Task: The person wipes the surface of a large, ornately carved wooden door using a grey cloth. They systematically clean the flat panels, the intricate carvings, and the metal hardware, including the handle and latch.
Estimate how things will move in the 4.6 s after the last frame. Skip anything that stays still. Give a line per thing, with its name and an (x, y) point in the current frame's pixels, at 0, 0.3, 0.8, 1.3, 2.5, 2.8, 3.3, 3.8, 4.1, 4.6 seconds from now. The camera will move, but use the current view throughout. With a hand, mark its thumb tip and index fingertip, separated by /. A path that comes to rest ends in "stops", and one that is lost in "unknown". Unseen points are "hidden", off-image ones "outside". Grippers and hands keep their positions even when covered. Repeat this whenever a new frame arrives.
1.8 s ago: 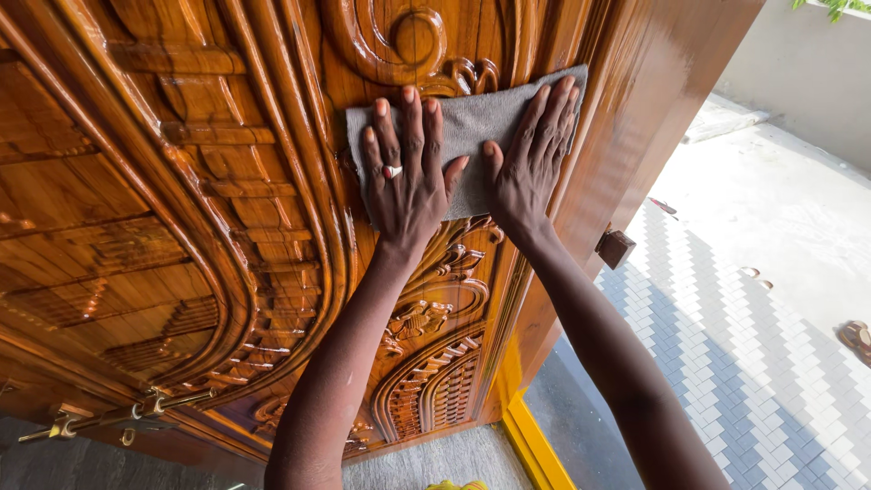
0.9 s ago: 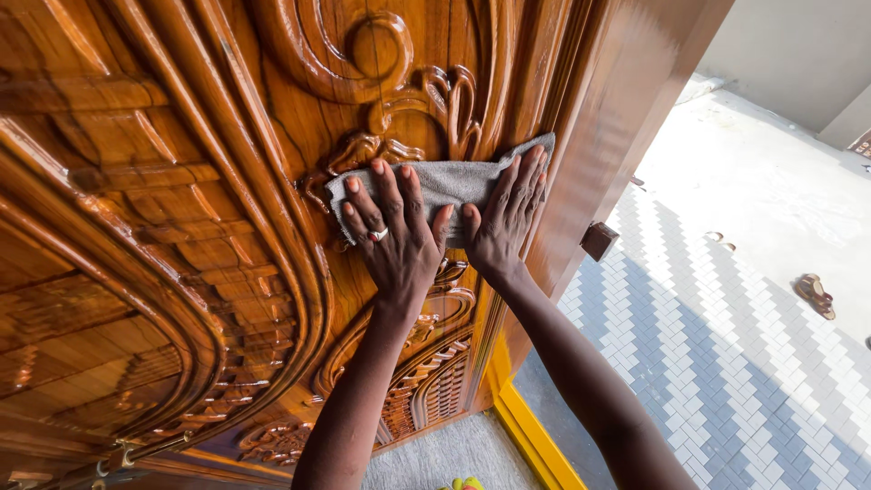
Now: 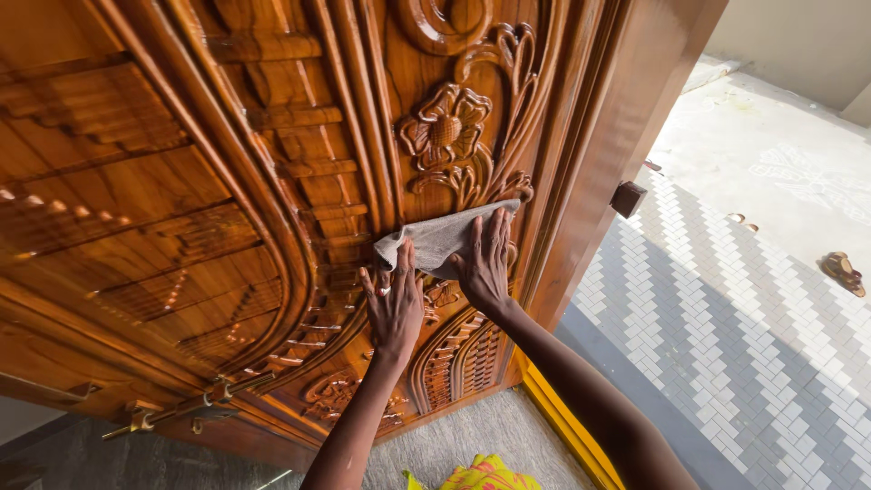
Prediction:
grey cloth: (446, 238) (365, 265) (341, 275) (411, 262) (536, 242) (544, 222) (532, 177) (544, 76) (531, 10) (534, 83)
left hand: (422, 278)/(405, 244) (350, 307)/(332, 278) (325, 306)/(301, 291) (376, 262)/(363, 252) (477, 241)/(468, 249) (489, 221)/(485, 229) (526, 191)/(502, 170) (533, 75)/(489, 34) (522, 2)/outside (528, 80)/(474, 50)
right hand: (450, 257)/(478, 216) (364, 292)/(387, 247) (360, 298)/(356, 260) (439, 278)/(431, 254) (575, 197)/(576, 188) (587, 175)/(591, 170) (538, 173)/(564, 136) (555, 79)/(584, 22) (541, 26)/outside (535, 97)/(579, 39)

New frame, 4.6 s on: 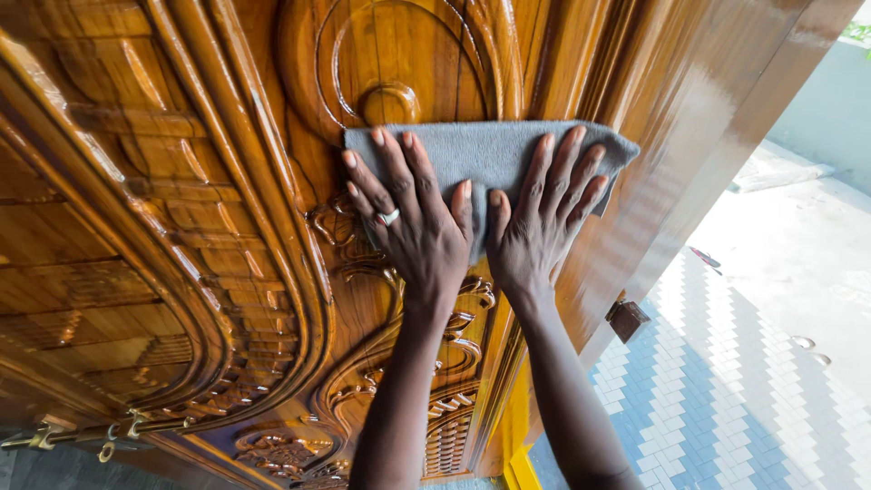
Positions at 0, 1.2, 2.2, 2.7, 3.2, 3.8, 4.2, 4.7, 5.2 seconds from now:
grey cloth: (483, 180) (417, 317) (136, 376) (113, 362) (77, 322) (82, 335) (125, 376) (165, 375) (252, 360)
left hand: (467, 179)/(406, 136) (366, 312)/(358, 306) (64, 381)/(40, 381) (51, 362)/(0, 357) outside (6, 327)/outside (70, 366)/(8, 367) (122, 365)/(66, 378) (234, 339)/(167, 345)
right hand: (495, 192)/(552, 141) (400, 292)/(445, 286) (141, 400)/(141, 357) (136, 380)/(150, 338) (135, 315)/(129, 283) (123, 334)/(107, 313) (142, 387)/(123, 356) (196, 388)/(201, 351) (288, 360)/(301, 328)

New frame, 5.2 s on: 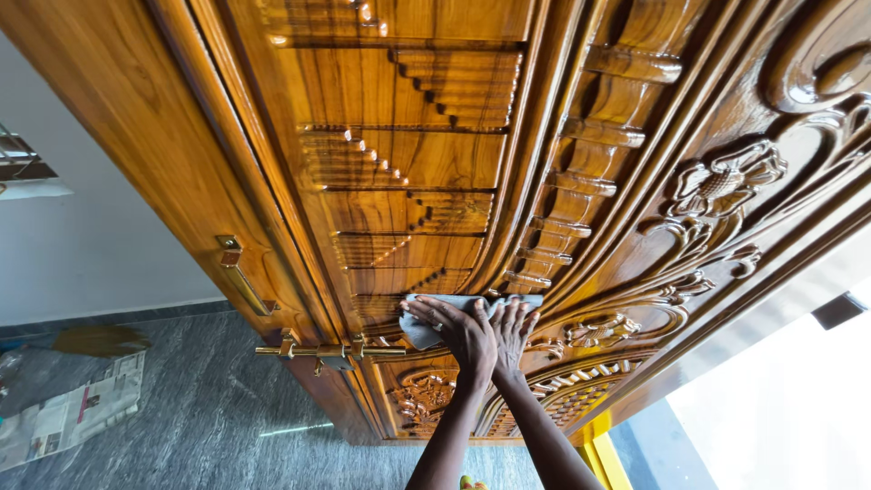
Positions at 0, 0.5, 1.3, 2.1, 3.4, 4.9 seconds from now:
grey cloth: (470, 318) (521, 299) (337, 219) (349, 206) (353, 210) (375, 214)
left hand: (478, 297)/(419, 297) (541, 276)/(484, 256) (296, 176)/(221, 158) (330, 310)/(258, 271) (264, 215)/(245, 196) (349, 206)/(316, 177)
right hand: (479, 323)/(496, 295) (560, 294)/(616, 290) (366, 241)/(359, 202) (319, 197)/(305, 159) (317, 206)/(304, 167) (377, 213)/(375, 172)

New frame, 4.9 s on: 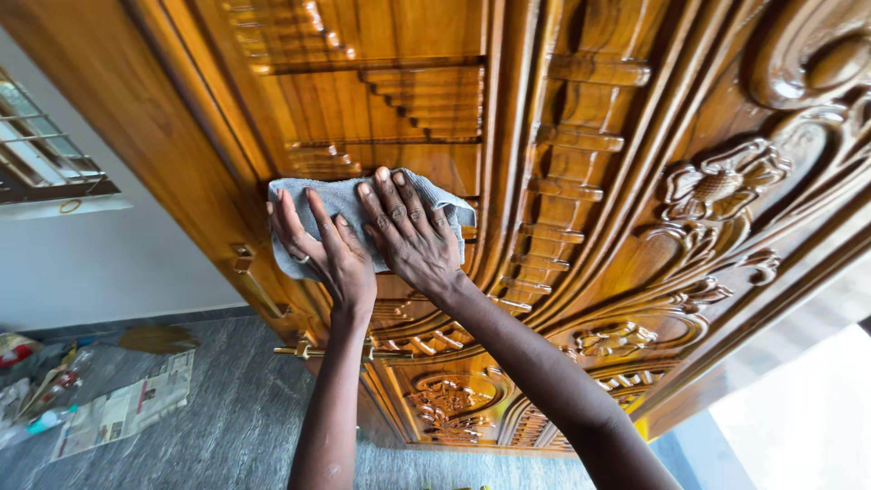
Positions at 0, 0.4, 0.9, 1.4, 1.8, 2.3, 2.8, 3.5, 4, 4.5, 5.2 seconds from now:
grey cloth: (367, 223) (485, 212) (557, 224) (654, 256) (743, 263) (810, 232) (857, 107) (653, 226) (499, 122) (295, 139) (251, 183)
left hand: (342, 216)/(310, 191) (490, 208)/(441, 170) (584, 221)/(534, 181) (662, 245)/(635, 213) (778, 264)/(769, 223) (819, 225)/(821, 180) outside/(853, 17) (647, 229)/(614, 183) (466, 116)/(433, 41) (202, 130)/(189, 129) (237, 205)/(194, 179)
right hand: (371, 222)/(365, 184) (492, 217)/(511, 175) (585, 229)/(593, 186) (707, 278)/(695, 245) (839, 270)/(840, 249) (795, 263)/(860, 219) (842, 134)/outside (639, 241)/(652, 203) (473, 156)/(487, 95) (269, 176)/(236, 121) (249, 218)/(218, 181)

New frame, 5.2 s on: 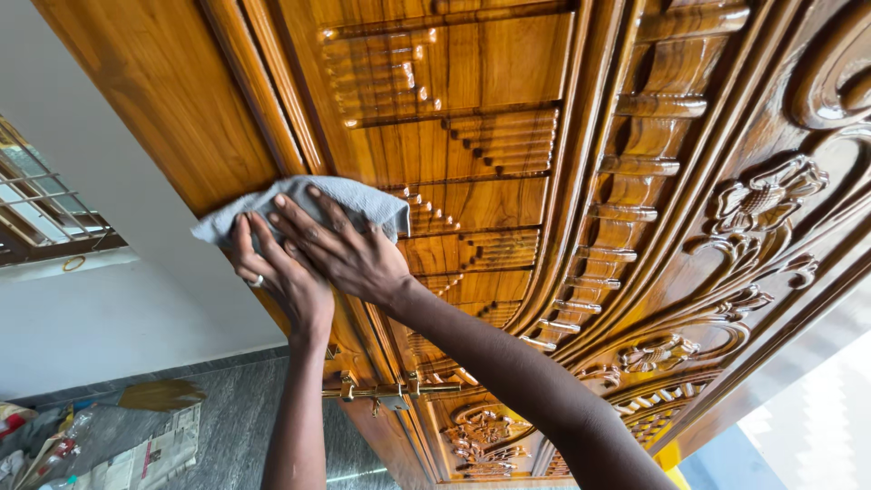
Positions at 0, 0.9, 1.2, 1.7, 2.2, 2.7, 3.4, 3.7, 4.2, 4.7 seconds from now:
grey cloth: (305, 218) (412, 248) (427, 131) (439, 131) (509, 300) (605, 191) (787, 169) outside outside (825, 206)
left hand: (290, 239)/(253, 216) (425, 258)/(372, 223) (448, 129)/(382, 75) (460, 140)/(401, 84) (527, 321)/(516, 286) (629, 221)/(618, 169) (832, 193)/(853, 133) outside outside (827, 219)/(811, 171)
right hand: (301, 251)/(279, 217) (428, 257)/(423, 217) (447, 127)/(461, 58) (469, 129)/(493, 54) (541, 297)/(562, 263) (655, 190)/(700, 137) (857, 167)/outside outside outside (851, 214)/outside

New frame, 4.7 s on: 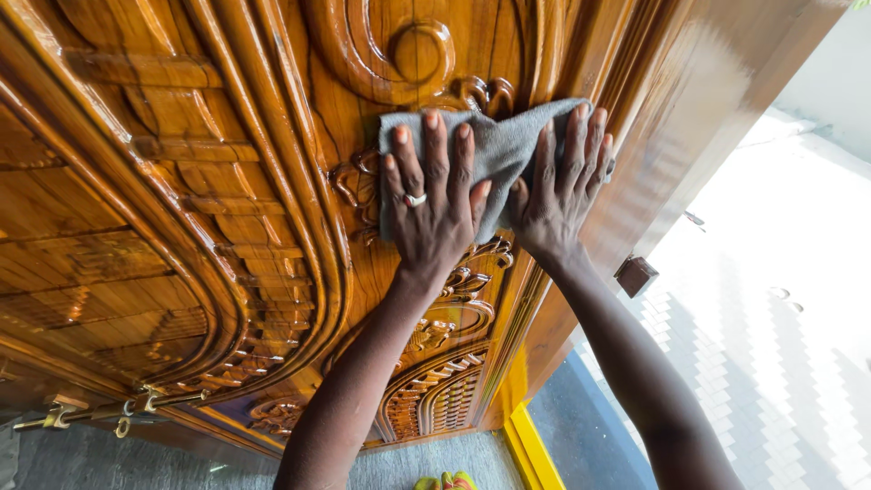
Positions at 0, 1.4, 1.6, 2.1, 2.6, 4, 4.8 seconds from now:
grey cloth: (487, 166) (326, 221) (249, 215) outside (107, 324) (115, 256) outside
left hand: (490, 180)/(462, 129) (275, 229)/(255, 197) (156, 221)/(137, 186) outside (85, 340)/(55, 320) (125, 250)/(75, 217) outside
right hand: (515, 174)/(550, 122) (318, 243)/(331, 195) (207, 238)/(199, 190) outside (125, 344)/(97, 315) (164, 247)/(181, 214) outside

